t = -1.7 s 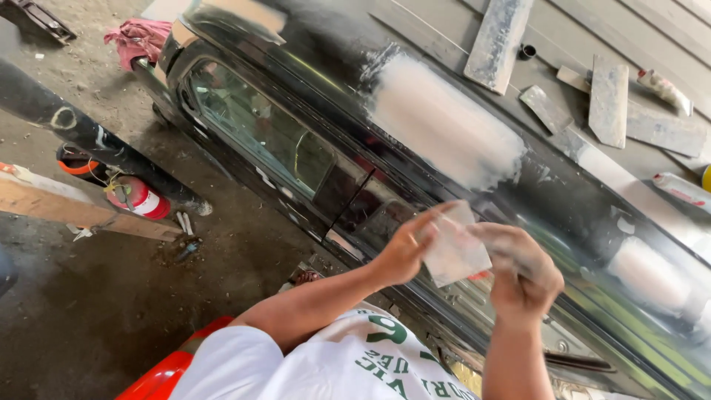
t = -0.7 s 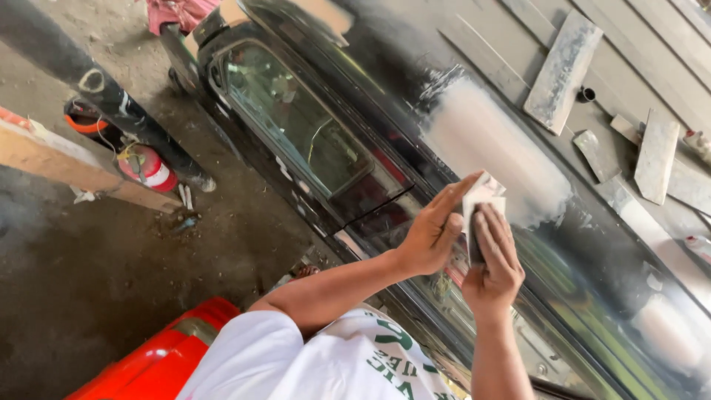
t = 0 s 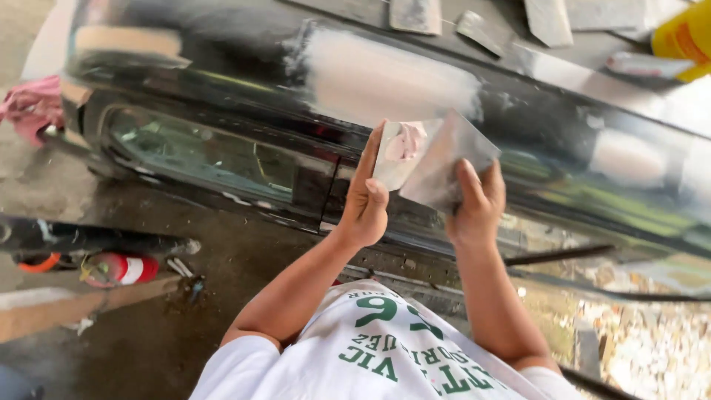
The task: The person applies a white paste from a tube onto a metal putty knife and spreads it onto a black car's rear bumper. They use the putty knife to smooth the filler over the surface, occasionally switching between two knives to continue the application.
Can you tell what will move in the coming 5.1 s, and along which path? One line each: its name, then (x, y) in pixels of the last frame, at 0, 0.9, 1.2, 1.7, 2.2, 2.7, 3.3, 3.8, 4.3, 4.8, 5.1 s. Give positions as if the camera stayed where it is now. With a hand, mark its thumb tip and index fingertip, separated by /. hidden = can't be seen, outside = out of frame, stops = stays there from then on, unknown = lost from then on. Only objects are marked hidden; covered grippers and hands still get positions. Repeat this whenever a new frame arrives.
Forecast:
wide metal putty knife: (400, 152) (430, 137) (425, 158) (415, 173) (435, 216) (397, 200) (405, 175) (394, 211) (386, 166) (379, 158) (381, 184)
metal putty knife: (448, 162) (428, 180) (456, 182) (461, 182) (453, 166) (438, 189) (443, 189) (440, 207) (410, 184) (387, 193) (419, 190)
left hand: (374, 187)/(389, 128) (398, 181)/(407, 131) (400, 178)/(404, 129) (379, 150)/(405, 130) (410, 211)/(420, 176) (373, 169)/(395, 159) (383, 195)/(401, 157) (388, 192)/(394, 178) (374, 195)/(381, 150) (353, 187)/(359, 144) (344, 164)/(374, 159)
right hand: (467, 162)/(469, 152) (447, 187)/(448, 158) (455, 189)/(435, 163) (464, 208)/(452, 184) (481, 166)/(477, 164) (461, 207)/(447, 185) (465, 183)/(459, 174) (462, 208)/(450, 202) (428, 190)/(423, 163) (417, 212)/(394, 184) (424, 217)/(415, 197)

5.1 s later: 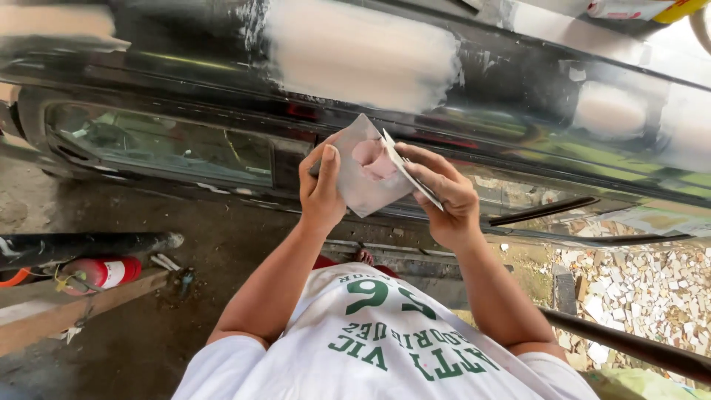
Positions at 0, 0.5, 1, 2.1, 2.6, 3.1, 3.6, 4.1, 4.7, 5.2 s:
wide metal putty knife: (367, 167) (389, 207) (341, 196) (236, 256) (262, 218) (335, 200) (277, 99) outside outside (233, 2)
metal putty knife: (409, 170) (414, 154) (386, 179) (196, 216) (236, 168) (354, 153) (328, 113) (303, 32) (288, 56) outside
left hand: (325, 149)/(356, 139) (385, 208)/(377, 154) (305, 177)/(322, 171) (196, 252)/(209, 262) (225, 211)/(227, 208) (332, 171)/(345, 179) (241, 104)/(262, 87) outside outside outside
right hand: (416, 198)/(404, 178) (435, 151)/(434, 145) (405, 194)/(389, 179) (283, 107)/(258, 68) (376, 78)/(384, 33) (376, 163)/(362, 143) (341, 124)/(318, 105) (320, 42)/(293, 28) (316, 68)/(282, 37) (314, 14)/outside

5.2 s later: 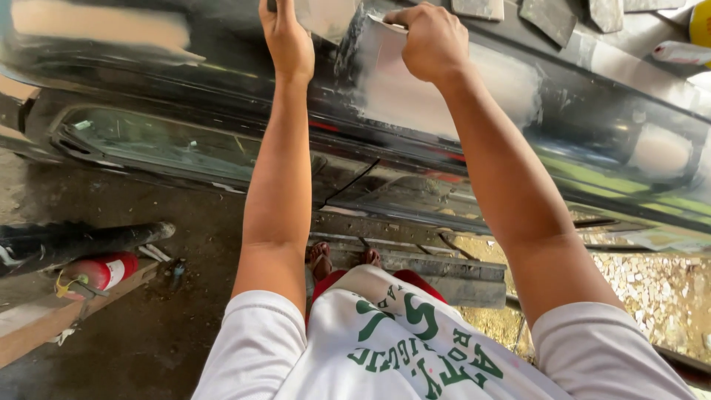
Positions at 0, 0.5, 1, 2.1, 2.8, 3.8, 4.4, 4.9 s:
metal putty knife: (388, 23) (364, 122) (401, 19) (361, 78) (428, 36) (375, 129) (458, 35) (385, 66)
right hand: (425, 46)/(387, 17) (389, 141)/(362, 108) (427, 32)/(397, 9) (397, 99)/(362, 70) (449, 40)/(423, 22) (395, 149)/(371, 119) (474, 40)/(445, 22) (422, 79)/(383, 55)

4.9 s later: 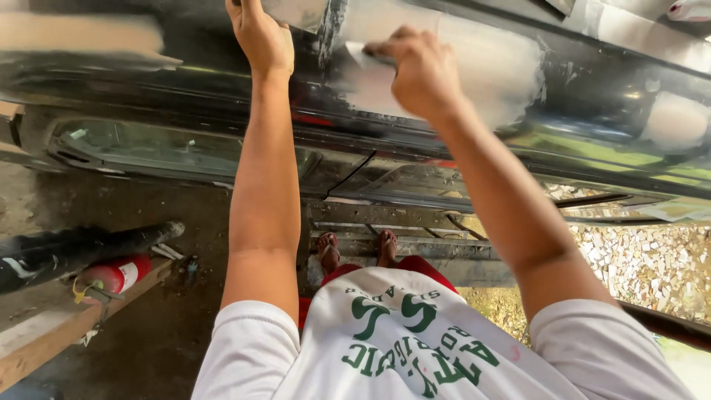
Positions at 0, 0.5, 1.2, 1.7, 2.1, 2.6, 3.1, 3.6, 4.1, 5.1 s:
wide metal putty knife: (297, 12) (292, 6) outside (290, 4) outside outside outside outside outside outside
metal putty knife: (370, 54) (437, 17) (434, 12) (413, 53) (414, 110) (450, 77) (461, 10) (425, 117) (488, 42) (467, 62)
right hand: (410, 66)/(368, 41) (466, 38)/(435, 24) (471, 31)/(438, 3) (448, 63)/(413, 45) (436, 122)/(415, 90) (482, 100)/(450, 72) (496, 19)/outside (448, 128)/(425, 98) (511, 58)/(487, 37) (500, 78)/(472, 53)

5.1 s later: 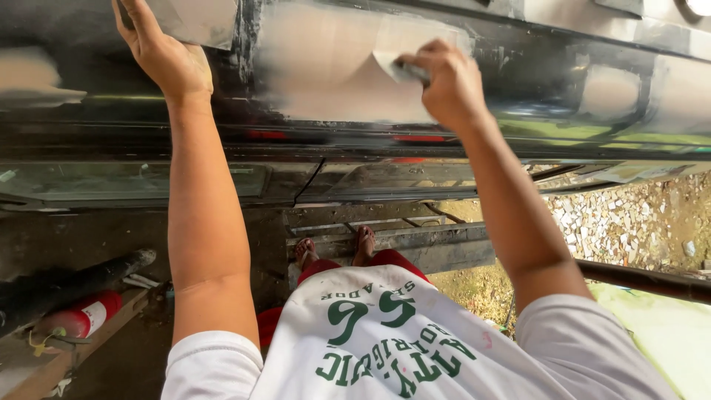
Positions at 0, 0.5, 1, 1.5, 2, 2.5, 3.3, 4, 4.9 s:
wide metal putty knife: (193, 20) (189, 12) (184, 20) (188, 15) (181, 13) (418, 204) (326, 220) (312, 226) (275, 201)
metal putty knife: (398, 67) (437, 55) (422, 117) (436, 14) (411, 133) (478, 225) (448, 34) (430, 144) (350, 250)
left hand: outside (121, 4)/outside (118, 12)/outside (118, 8)/outside (115, 8)/outside (387, 172)/(408, 180) (270, 222)/(288, 211) (270, 227)/(277, 206) (262, 235)/(260, 204)
right hand: (432, 79)/(402, 57) (449, 64)/(432, 54) (446, 126)/(426, 102) (463, 26)/(440, 11) (427, 145)/(415, 117) (477, 225)/(468, 208) (482, 37)/(454, 25) (453, 160)/(434, 131) (379, 246)/(342, 240)

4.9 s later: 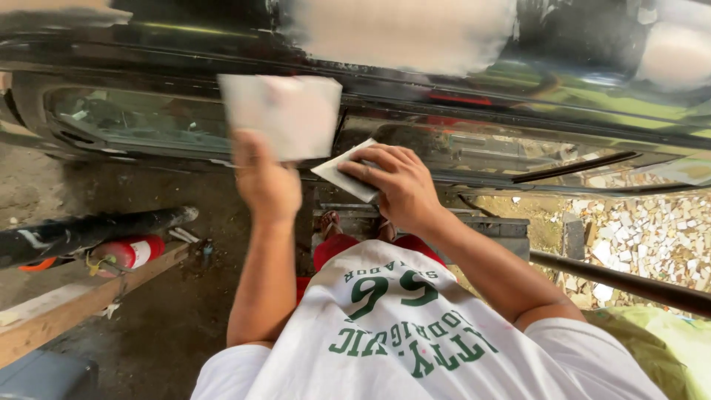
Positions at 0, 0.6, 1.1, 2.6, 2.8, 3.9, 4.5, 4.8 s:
wide metal putty knife: (282, 116) (216, 168) (221, 171) (231, 162) (239, 157) (255, 142) (265, 144) (278, 155)
metal putty knife: (349, 171) (329, 86) (318, 71) (398, 44) (401, 74) (467, 64) (472, 82) (466, 44)
left hand: (265, 143)/(269, 120) (175, 183)/(175, 159) (177, 192)/(175, 159) (228, 176)/(191, 176) (235, 184)/(194, 170) (237, 162)/(217, 148) (269, 154)/(227, 149) (232, 152)/(240, 138)
right hand: (380, 174)/(340, 156) (333, 89)/(347, 88) (317, 69)/(328, 73) (400, 51)/(409, 54) (403, 76)/(413, 81) (482, 58)/(479, 62) (491, 65)/(487, 62) (464, 76)/(465, 72)

